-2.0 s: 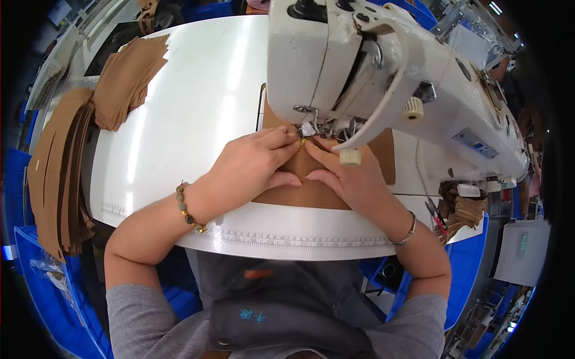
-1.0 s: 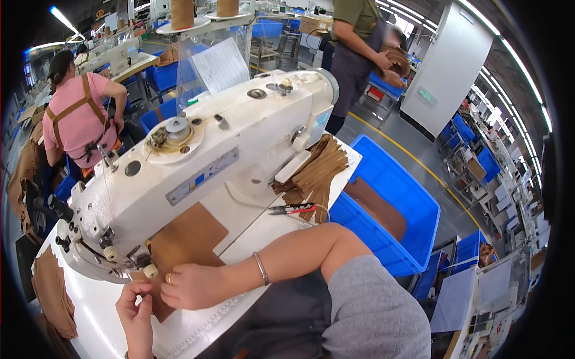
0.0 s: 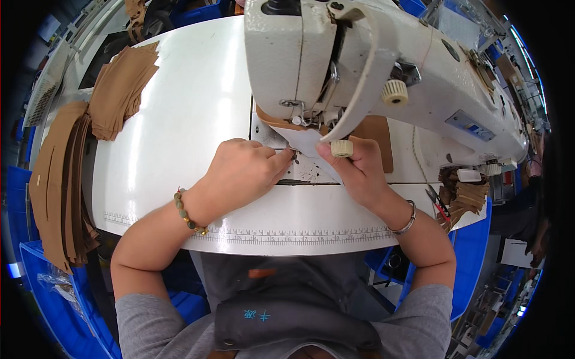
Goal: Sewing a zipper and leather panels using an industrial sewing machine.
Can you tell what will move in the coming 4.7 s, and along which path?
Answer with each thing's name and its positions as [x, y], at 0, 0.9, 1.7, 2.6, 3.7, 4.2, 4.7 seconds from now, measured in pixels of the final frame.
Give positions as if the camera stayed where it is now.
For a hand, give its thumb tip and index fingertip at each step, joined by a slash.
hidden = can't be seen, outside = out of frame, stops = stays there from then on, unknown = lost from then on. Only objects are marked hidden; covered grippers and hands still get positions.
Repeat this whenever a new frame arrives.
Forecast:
brown leather panel with sewn zipper: [316, 136] [309, 155] [299, 155] [302, 150] [338, 171] [324, 176] [334, 171]
left hand: [284, 164]/[285, 155] [270, 171]/[278, 155] [285, 188]/[289, 147] [290, 178]/[290, 135] [290, 187]/[289, 145] [291, 193]/[286, 145] [294, 195]/[289, 146]
right hand: [320, 150]/[330, 158] [301, 182]/[297, 155] [301, 191]/[304, 157] [301, 184]/[305, 150] [314, 210]/[316, 194] [349, 185]/[358, 166] [526, 148]/[526, 143]

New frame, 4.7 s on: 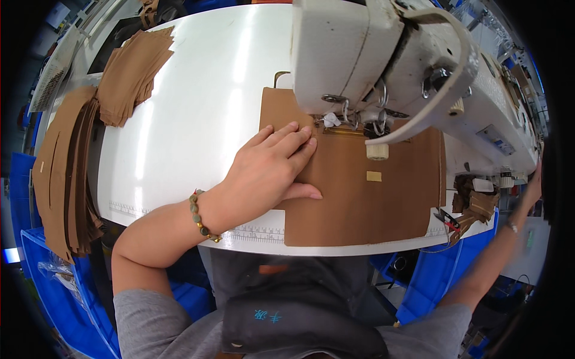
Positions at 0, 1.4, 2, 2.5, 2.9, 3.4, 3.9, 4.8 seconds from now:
brown leather panel with sewn zipper: [355, 171] [356, 172] [354, 175] [340, 177] [341, 177] [341, 173] [355, 166] [363, 163]
left hand: [313, 193]/[311, 141] [311, 192]/[313, 142] [311, 191]/[309, 139] [312, 190]/[310, 138] [312, 186]/[310, 131] [311, 183]/[309, 130] [312, 183]/[312, 128] [308, 164]/[313, 128]
right hand: [536, 163]/[536, 158] [517, 174]/[518, 168] [403, 176]/[408, 169] [335, 160]/[336, 149] [338, 158]/[336, 149] [334, 156]/[336, 148] [384, 113]/[378, 108] [289, 223]/[291, 172]

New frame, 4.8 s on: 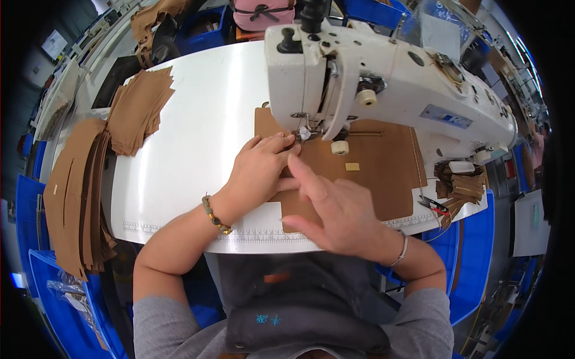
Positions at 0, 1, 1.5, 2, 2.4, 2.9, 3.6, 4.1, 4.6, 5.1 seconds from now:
brown leather panel with sewn zipper: [343, 169] [342, 162] [343, 174] [331, 223] [328, 228] [330, 226] [325, 237] [490, 281] [465, 247] [465, 247]
red and black thread snips: [434, 206] [434, 206] [445, 201] [407, 193] [313, 178] [386, 158] [435, 192] stops
left hand: [297, 176]/[297, 145] [299, 187]/[292, 144] [303, 197]/[294, 152] [297, 265]/[297, 222] [305, 264]/[301, 221] [304, 265]/[300, 223] [271, 249]/[256, 196] [262, 234]/[251, 193] [266, 235]/[255, 198] [282, 247]/[268, 212]
right hand: [284, 221]/[278, 174] [359, 204]/[359, 186] [451, 214]/[451, 207] [400, 205]/[407, 185] [325, 187]/[316, 172] [389, 171]/[385, 157] [340, 214]/[358, 205] [503, 263]/[506, 270] [476, 202]/[479, 199] [490, 186]/[489, 181]

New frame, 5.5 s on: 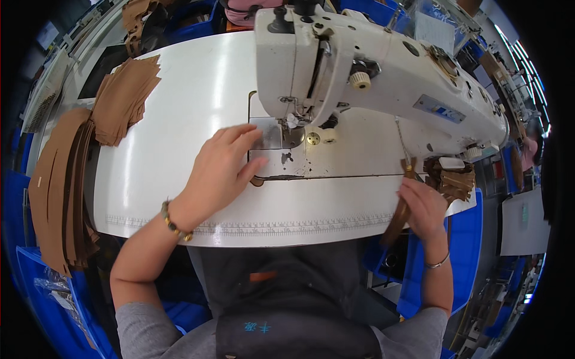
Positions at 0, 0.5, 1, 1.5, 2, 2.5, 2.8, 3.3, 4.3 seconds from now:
brown zipper with gold teeth: [402, 205] [309, 205] [309, 200] [311, 201] [314, 205] [320, 213] [320, 195] [305, 195] [303, 191]
small brown rectangular piece: hidden hidden hidden [123, 93] [200, 154] [278, 208] [301, 199] [296, 206] [302, 201]
left hand: [258, 162]/[258, 134] [240, 135]/[243, 123] [251, 122]/[260, 106] [121, 117]/[123, 112] [175, 156]/[188, 144] [244, 224]/[244, 204] [273, 199]/[263, 177] [271, 187]/[282, 158] [282, 191]/[285, 149]
right hand: [403, 198]/[401, 187] [317, 191]/[310, 179] [320, 193]/[304, 171] [321, 190]/[308, 169] [326, 189]/[317, 174] [317, 191]/[303, 177] [313, 172]/[297, 156] [307, 172]/[293, 153] [318, 165]/[297, 152]

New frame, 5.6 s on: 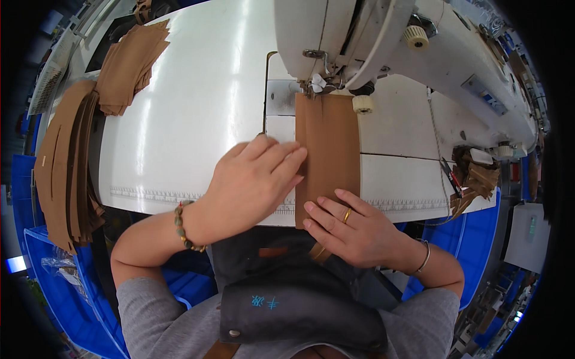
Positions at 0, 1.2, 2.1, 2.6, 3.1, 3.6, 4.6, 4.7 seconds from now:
brown zipper with gold teeth: [320, 250] [320, 166] [314, 165] [314, 163] [321, 163] [320, 160] [314, 152] [313, 158]
small brown rectangular piece: [328, 160] [328, 165] [329, 170] [328, 171] [331, 171] [332, 167] [339, 156] [339, 158]
left hand: [292, 183]/[301, 150] [310, 182]/[301, 123] [310, 187]/[302, 127] [312, 181]/[299, 119] [316, 179]/[308, 117] [317, 177]/[305, 118] [292, 203]/[315, 166] [292, 199]/[315, 167]
right hand: [328, 241]/[314, 222] [324, 151]/[311, 132] [323, 165]/[314, 131] [324, 167]/[311, 125] [335, 166]/[319, 123] [325, 163]/[318, 124] [324, 220]/[317, 203] [319, 226]/[318, 207]

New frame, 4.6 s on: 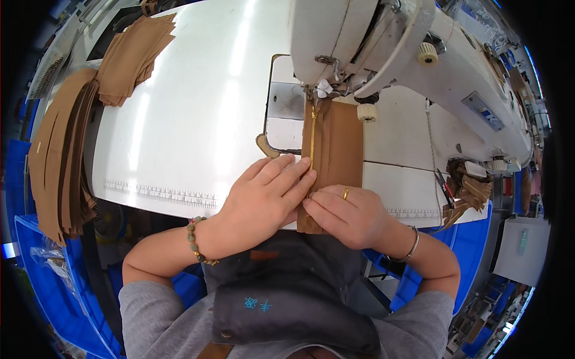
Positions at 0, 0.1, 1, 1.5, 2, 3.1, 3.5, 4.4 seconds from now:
brown zipper with gold teeth: [313, 157] [311, 162] [311, 164] [310, 162] [314, 164] [308, 167] [302, 219] [302, 218]
small brown rectangular piece: [337, 162] [336, 164] [334, 157] [332, 171] [332, 176] [328, 177] [336, 107] [351, 221]
large brown leather panel with slot: [51, 148] [51, 148] [51, 148] [51, 148] [51, 152] [218, 197] [278, 228] [282, 212]
left hand: [288, 206]/[313, 171] [288, 202]/[313, 171] [290, 218]/[309, 186] [297, 251]/[305, 216] [63, 151]/[55, 145] [252, 242]/[273, 196] [305, 196]/[323, 148] [296, 150]/[309, 117]
right hand: [318, 224]/[313, 207] [313, 231]/[314, 211] [315, 203]/[329, 186] [306, 184]/[313, 129] [310, 186]/[317, 126] [303, 188]/[312, 128] [317, 163]/[309, 125] [318, 177]/[313, 139]

